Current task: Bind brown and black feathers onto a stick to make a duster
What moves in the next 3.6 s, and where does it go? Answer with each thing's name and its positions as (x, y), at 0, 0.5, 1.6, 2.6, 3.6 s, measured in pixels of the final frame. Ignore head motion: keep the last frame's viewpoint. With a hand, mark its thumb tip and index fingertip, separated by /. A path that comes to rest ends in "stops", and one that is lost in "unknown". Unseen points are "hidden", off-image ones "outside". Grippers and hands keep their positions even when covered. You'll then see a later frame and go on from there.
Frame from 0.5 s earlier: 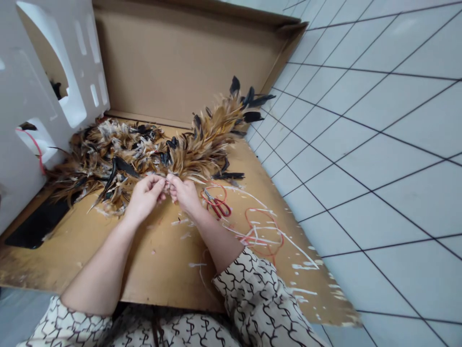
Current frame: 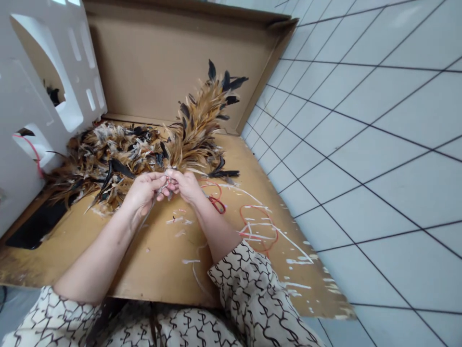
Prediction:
feather duster on a stick: (193, 135) (186, 132) (168, 141) (146, 138) (153, 146)
red string: (245, 217) (245, 217) (239, 212) (206, 213) (189, 182)
left hand: (175, 178)/(173, 179) (172, 178)/(162, 177) (160, 180)/(156, 182) (143, 178)/(141, 173) (150, 182)/(150, 178)
right hand: (166, 169)/(170, 183) (161, 171)/(166, 182) (161, 167)/(167, 176) (179, 179)/(182, 181) (202, 144)/(205, 142)

